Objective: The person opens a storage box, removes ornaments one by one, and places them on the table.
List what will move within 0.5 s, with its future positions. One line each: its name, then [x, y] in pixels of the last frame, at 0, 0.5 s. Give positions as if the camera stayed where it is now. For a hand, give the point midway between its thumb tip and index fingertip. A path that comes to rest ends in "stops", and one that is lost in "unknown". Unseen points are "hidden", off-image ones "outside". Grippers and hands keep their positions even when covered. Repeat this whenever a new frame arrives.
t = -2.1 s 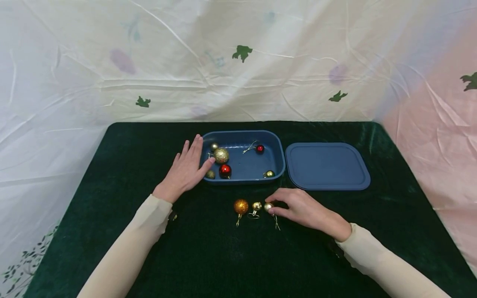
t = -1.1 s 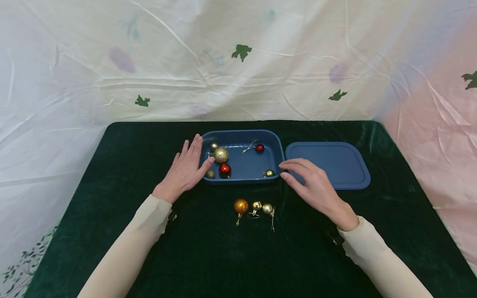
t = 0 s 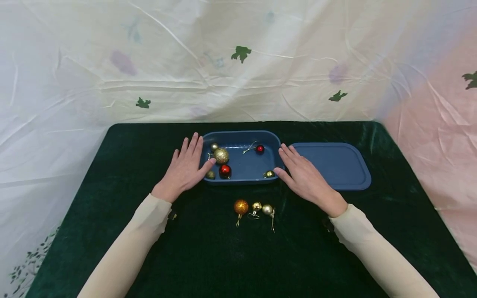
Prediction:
left hand: [209, 147] [231, 146]

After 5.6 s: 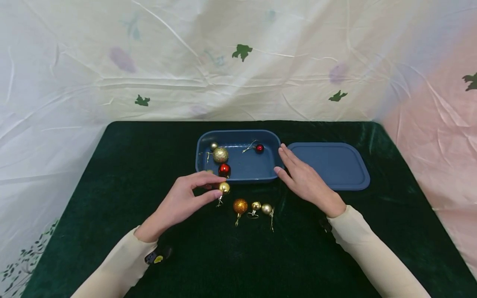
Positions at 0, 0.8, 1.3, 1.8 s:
small shiny gold ball ornament: [224, 189] [225, 203] [225, 207] [224, 207]
left hand: [224, 187] [225, 201] [227, 207] unknown

